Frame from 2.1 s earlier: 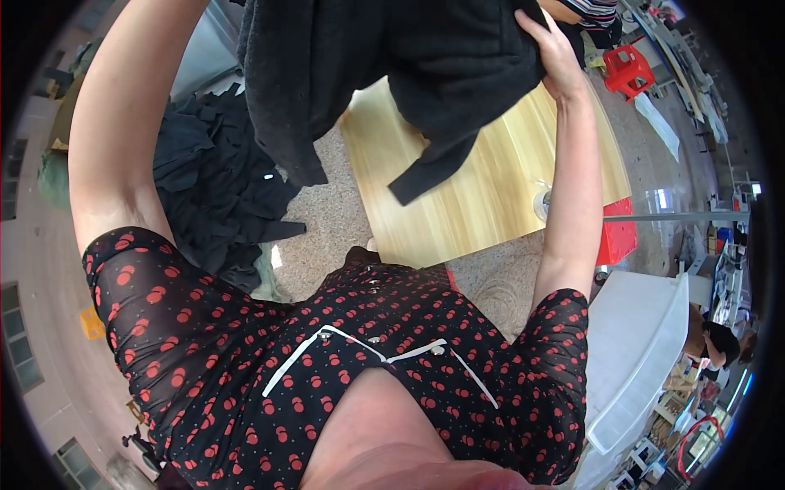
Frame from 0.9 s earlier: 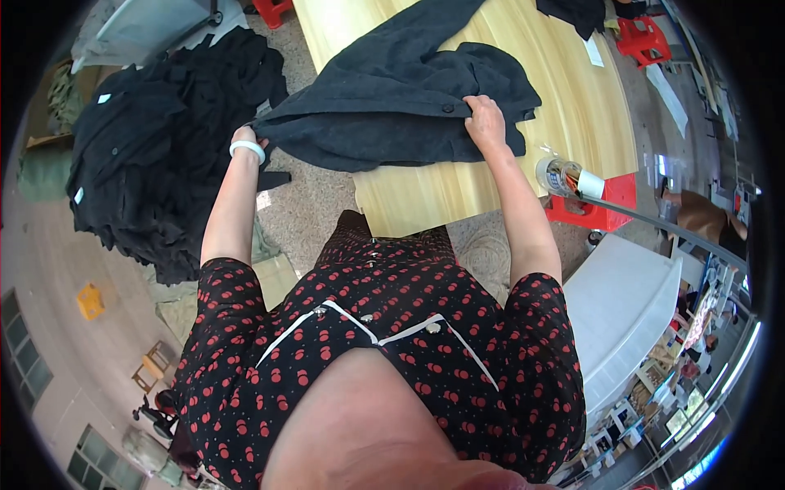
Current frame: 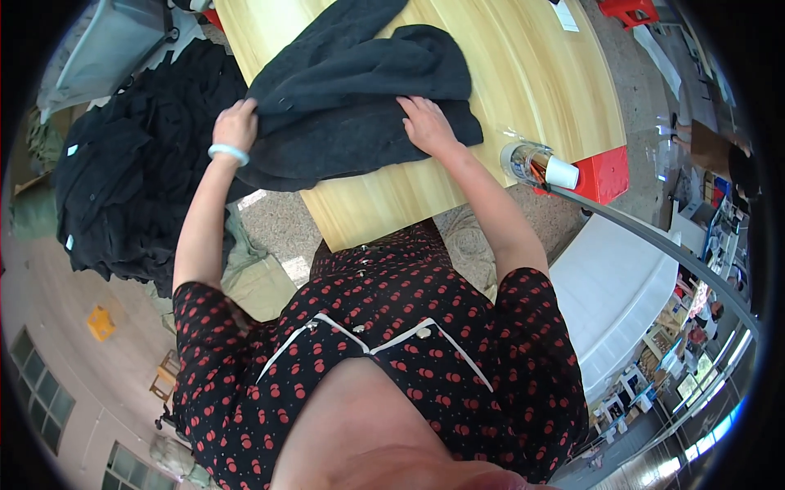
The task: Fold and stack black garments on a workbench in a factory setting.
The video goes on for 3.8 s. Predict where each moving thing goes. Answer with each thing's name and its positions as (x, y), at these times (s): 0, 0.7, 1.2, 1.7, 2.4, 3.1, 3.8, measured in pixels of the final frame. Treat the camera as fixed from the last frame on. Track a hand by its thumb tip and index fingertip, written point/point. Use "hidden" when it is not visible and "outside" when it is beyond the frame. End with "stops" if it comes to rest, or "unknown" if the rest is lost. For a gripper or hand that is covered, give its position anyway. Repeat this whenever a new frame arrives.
black buttoned jacket: (358, 108) (342, 96) (341, 98) (321, 114) (322, 113) (305, 119) (306, 115)
left hand: (251, 116)/(255, 105) (415, 94)/(405, 72) (427, 96)/(427, 97) (413, 110)/(403, 97) (415, 108)/(411, 110) (420, 132)/(405, 125) (409, 127)/(403, 118)
right hand: (406, 120)/(402, 99) (445, 109)/(444, 99) (423, 154)/(426, 146) (439, 141)/(431, 137) (435, 118)/(425, 103) (432, 124)/(438, 123) (443, 123)/(435, 120)

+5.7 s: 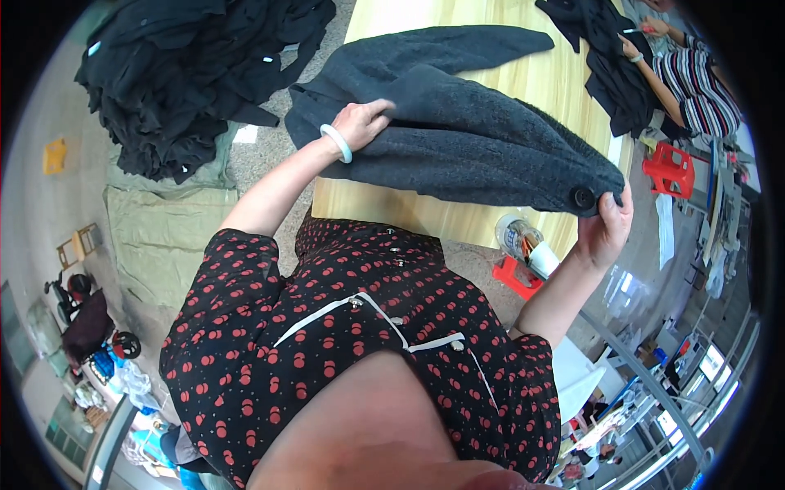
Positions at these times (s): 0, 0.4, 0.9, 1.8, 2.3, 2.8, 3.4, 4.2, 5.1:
black buttoned jacket: (442, 129) (421, 149) (411, 169) (413, 171) (411, 171) (411, 174) (412, 172) (398, 171) (401, 166)
left hand: (385, 120)/(388, 99) (338, 115)/(335, 126) (432, 127)/(424, 122) (450, 151)/(446, 136) (455, 146)/(440, 135) (454, 152)/(444, 141) (456, 149)/(457, 147) (415, 136)/(399, 138) (420, 138)/(405, 126)
right hand: (611, 203)/(609, 170) (566, 154)/(562, 147) (458, 143)/(463, 130) (462, 158)/(461, 154) (460, 151)/(462, 143) (464, 152)/(463, 144) (468, 155)/(467, 153) (414, 153)/(418, 145) (425, 146)/(427, 140)

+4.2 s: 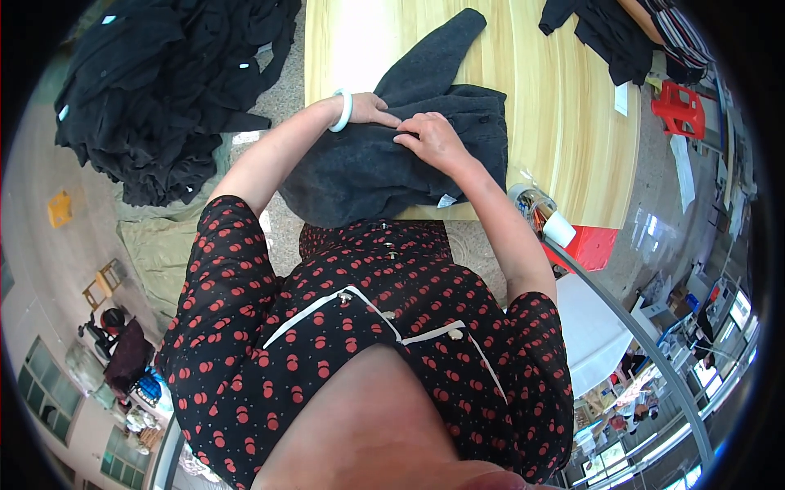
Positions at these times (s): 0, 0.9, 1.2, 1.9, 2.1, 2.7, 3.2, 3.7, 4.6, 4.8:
black buttoned jacket: (390, 159) (393, 153) (398, 154) (398, 154) (394, 159) (378, 157) (376, 153) (400, 139) (412, 142) (380, 163)
left hand: (400, 120)/(385, 123) (407, 119)/(390, 107) (407, 120)/(393, 112) (398, 132)/(392, 128) (402, 125)/(397, 122) (346, 126)/(347, 136) (354, 161)/(345, 152) (361, 144)/(348, 132) (347, 156)/(351, 150) (352, 140)/(359, 135)
right hand: (402, 139)/(404, 129) (412, 129)/(412, 123) (411, 131)/(413, 123) (413, 132)/(417, 130) (421, 127)/(421, 123) (393, 134)/(390, 119) (365, 164)/(364, 160) (366, 156)/(365, 150) (371, 157)/(371, 157) (372, 139)/(367, 131)

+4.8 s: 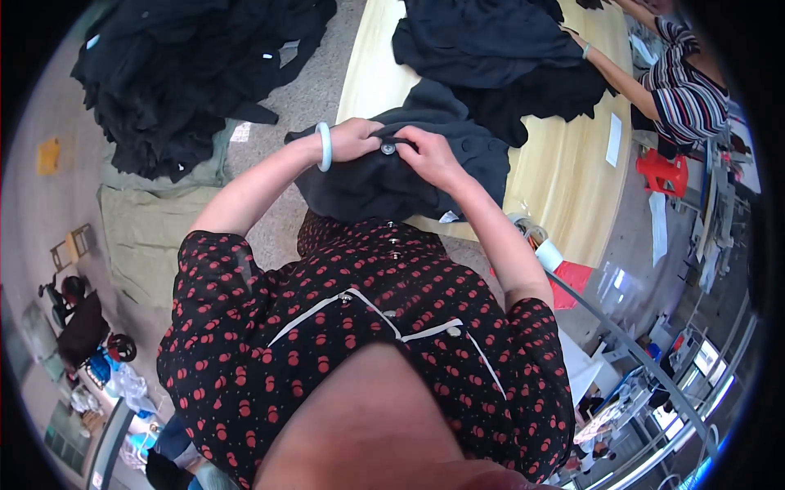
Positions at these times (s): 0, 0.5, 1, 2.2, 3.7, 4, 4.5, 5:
black buttoned jacket: (399, 171) (303, 106) hidden hidden hidden hidden hidden hidden
black buttoned jacket: (481, 39) (481, 39) (462, 34) (473, 39) (488, 65) (462, 42) (517, 88) (473, 99)
left hand: (378, 146)/(382, 143) (159, 52)/(174, 42) unknown
right hand: (397, 148)/(393, 140) (447, 128)/(454, 122) (462, 75)/(476, 89) (509, 99)/(505, 96) (450, 65)/(442, 65) (472, 58)/(479, 69) (554, 166)/(565, 155) (431, 156)/(443, 148)

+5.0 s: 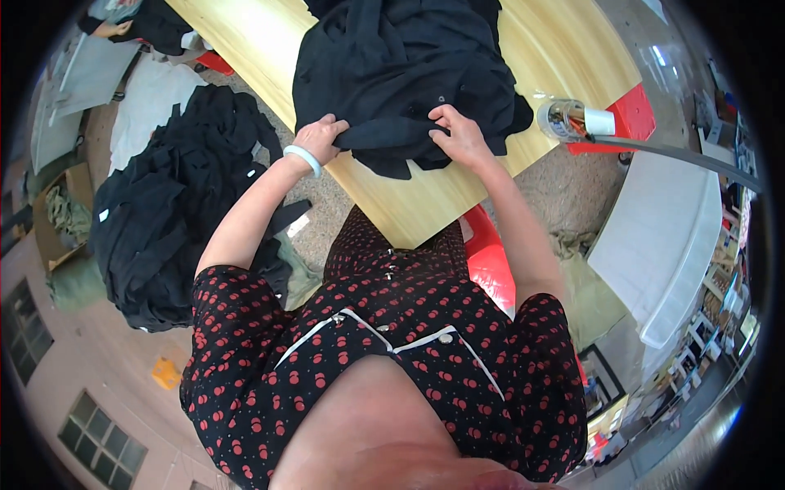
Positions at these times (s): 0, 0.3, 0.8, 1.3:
left hand: (338, 144)/(344, 129) (411, 123)/(395, 120) (410, 112)/(396, 109) (415, 127)/(397, 126)
right hand: (433, 133)/(435, 117) (422, 145)/(423, 130) (410, 136)/(416, 128) (421, 141)/(417, 136)

